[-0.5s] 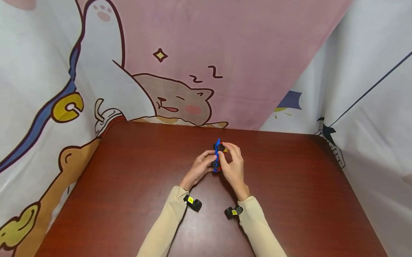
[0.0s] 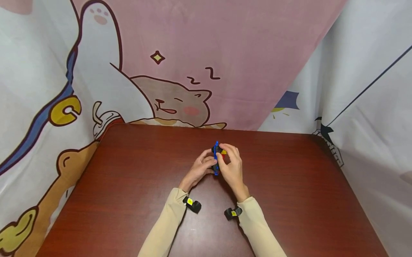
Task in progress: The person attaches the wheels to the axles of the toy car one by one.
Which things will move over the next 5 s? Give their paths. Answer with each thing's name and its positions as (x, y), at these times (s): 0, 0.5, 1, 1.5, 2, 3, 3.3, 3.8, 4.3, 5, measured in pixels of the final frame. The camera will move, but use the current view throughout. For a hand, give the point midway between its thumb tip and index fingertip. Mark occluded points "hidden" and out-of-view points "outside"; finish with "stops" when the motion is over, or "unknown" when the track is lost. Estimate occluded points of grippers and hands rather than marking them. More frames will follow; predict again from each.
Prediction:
red, yellow and blue toy block car: (218, 158) (216, 161) (214, 168) (214, 166) (214, 167) (213, 167) (209, 162) (210, 162) (217, 157) (219, 156)
right hand: (222, 150) (218, 153) (219, 153) (218, 153) (219, 153) (222, 154) (224, 156) (219, 162) (224, 157) (225, 156)

